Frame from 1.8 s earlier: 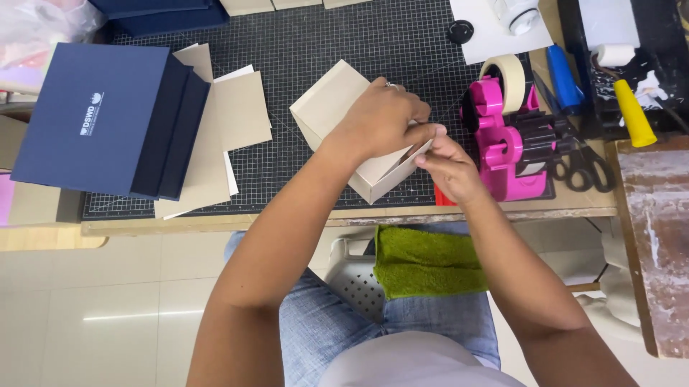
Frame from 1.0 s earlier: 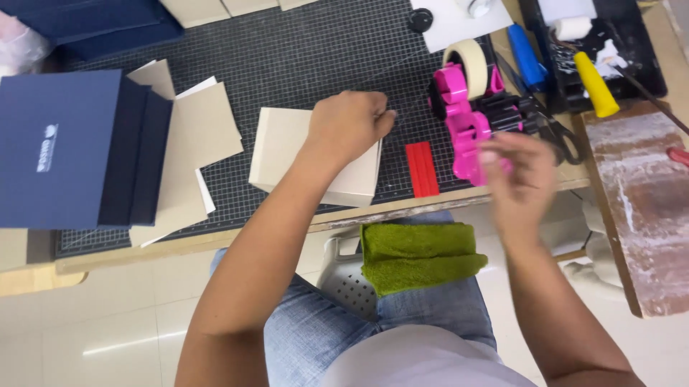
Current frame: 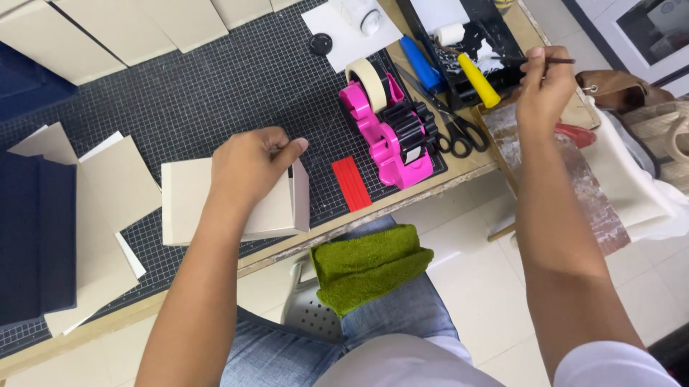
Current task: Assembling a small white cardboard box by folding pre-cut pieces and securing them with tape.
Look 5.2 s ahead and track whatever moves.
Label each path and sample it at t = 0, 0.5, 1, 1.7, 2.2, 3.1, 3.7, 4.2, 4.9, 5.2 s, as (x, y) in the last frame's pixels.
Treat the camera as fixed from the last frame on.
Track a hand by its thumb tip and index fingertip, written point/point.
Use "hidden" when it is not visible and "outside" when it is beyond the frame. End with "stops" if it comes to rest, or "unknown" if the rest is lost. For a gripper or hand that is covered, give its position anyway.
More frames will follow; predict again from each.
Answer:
long thin glue brush: (535, 60) (532, 57) (481, 113) (346, 265) (336, 237) (347, 238) (343, 161) (350, 188) (351, 191) (355, 212)
left hand: (303, 141)/(278, 165) (304, 139)/(282, 159) (305, 137)/(276, 164) (298, 142)/(292, 152) (298, 141)/(291, 147) (293, 126)/(291, 154) (281, 113)/(294, 154) stops
right hand: (540, 47)/(530, 55) (534, 44)/(531, 55) (553, 77)/(538, 92) (391, 229)/(372, 231) (377, 204)/(362, 200) (382, 207)/(366, 211) (379, 128)/(363, 141) (387, 162)/(369, 163) (384, 166)/(365, 168) (392, 186)/(371, 188)

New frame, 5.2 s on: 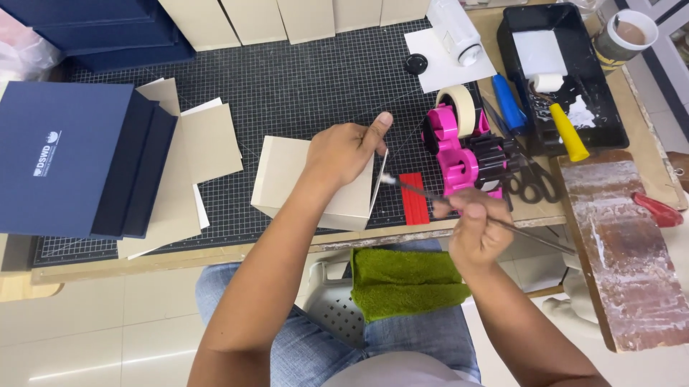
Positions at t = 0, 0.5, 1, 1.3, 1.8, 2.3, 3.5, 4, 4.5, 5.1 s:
long thin glue brush: (478, 215) (469, 238) (470, 188) (475, 185) (486, 182) (644, 139) (572, 169) stops
left hand: (387, 114)/(384, 157) (385, 114)/(383, 157) (386, 114)/(383, 158) (386, 113)/(384, 159) (388, 117)/(387, 160) (392, 122)/(388, 166) (410, 190)/(430, 178) (406, 186)/(425, 176) (411, 178)/(429, 170) (413, 170)/(428, 160)
right hand: (477, 207)/(452, 204) (460, 226)/(438, 226) (466, 174)/(449, 173) (475, 174)/(456, 170) (478, 171)/(460, 177) (624, 121)/(620, 122) (394, 302)/(342, 245) (374, 300)/(341, 260) (395, 278)/(391, 261) (412, 294)/(410, 278)

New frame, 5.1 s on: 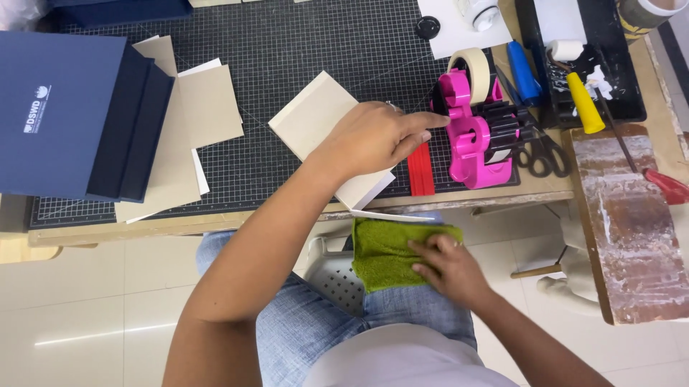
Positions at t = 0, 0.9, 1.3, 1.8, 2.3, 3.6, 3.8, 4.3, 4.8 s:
small off-white cardboard box: (334, 140) (334, 135) (329, 127) (325, 105) (318, 99) stops
left hand: (426, 133)/(441, 122) (414, 132)/(440, 120) (409, 129)/(444, 110) (335, 179)/(319, 118) (334, 162)/(324, 122) (329, 161)/(317, 126) stops
right hand: (414, 265)/(413, 249) (383, 200)/(396, 163) (365, 175)/(389, 144) (362, 151)/(386, 119) (366, 142)/(381, 108) (387, 98)/(327, 121) (384, 104)/(322, 127) (399, 108)/(332, 126) (368, 172)/(341, 137)

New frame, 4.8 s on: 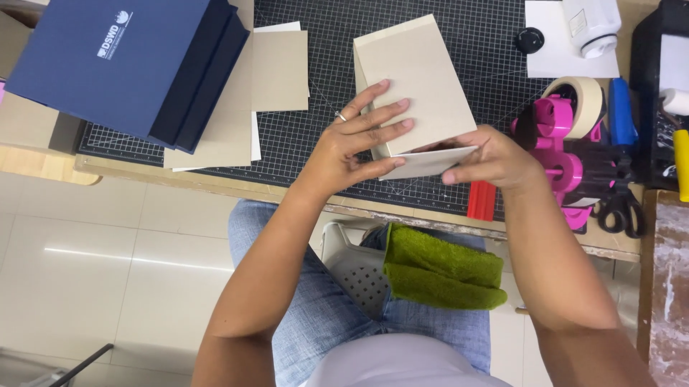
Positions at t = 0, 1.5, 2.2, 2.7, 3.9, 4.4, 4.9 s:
left hand: (411, 159)/(414, 128) (416, 160)/(420, 127) (419, 159)/(424, 128) (419, 160)/(425, 129) (419, 159)/(426, 130) (420, 159)/(426, 133) (424, 154)/(434, 132)
right hand: (442, 183)/(424, 139) (449, 146)/(470, 130) (454, 143)/(473, 127) (452, 144)/(470, 129) (451, 145)/(468, 132) stops

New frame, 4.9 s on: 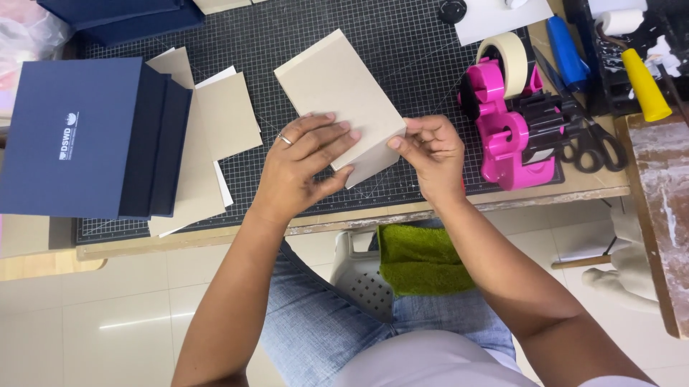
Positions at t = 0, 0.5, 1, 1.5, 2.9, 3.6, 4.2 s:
right hand: (395, 140)/(406, 124) (394, 137)/(408, 122) (395, 138)/(408, 125) (516, 126)/(520, 136) (553, 121)/(567, 127) (544, 125)/(559, 124) (553, 140)/(567, 125)

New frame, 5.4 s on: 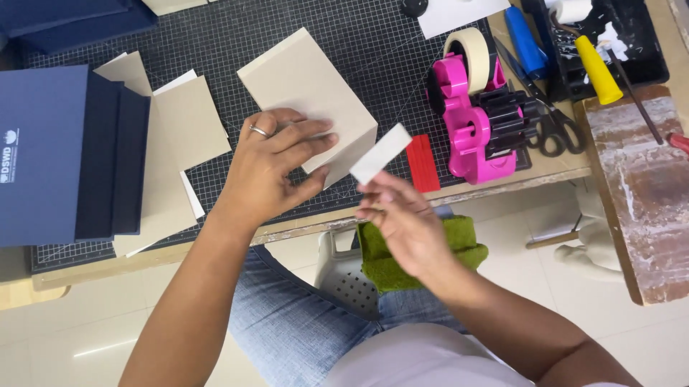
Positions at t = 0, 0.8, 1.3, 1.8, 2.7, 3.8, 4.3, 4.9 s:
strip of masking tape: (381, 154) (354, 143) stops
left hand: (330, 166)/(337, 144) (332, 136)/(331, 150) (337, 137)/(330, 152) (335, 139)/(331, 151) (334, 142)/(332, 147) (330, 145)/(340, 135) (332, 151)/(349, 150) (330, 151)/(347, 145)
right hand: (386, 196)/(376, 170) (352, 194)/(344, 160) (350, 196)/(342, 161) (351, 195)/(341, 160) (350, 197)/(341, 161) (371, 132)/(368, 144) (377, 131)/(368, 145) (364, 110)/(375, 115)

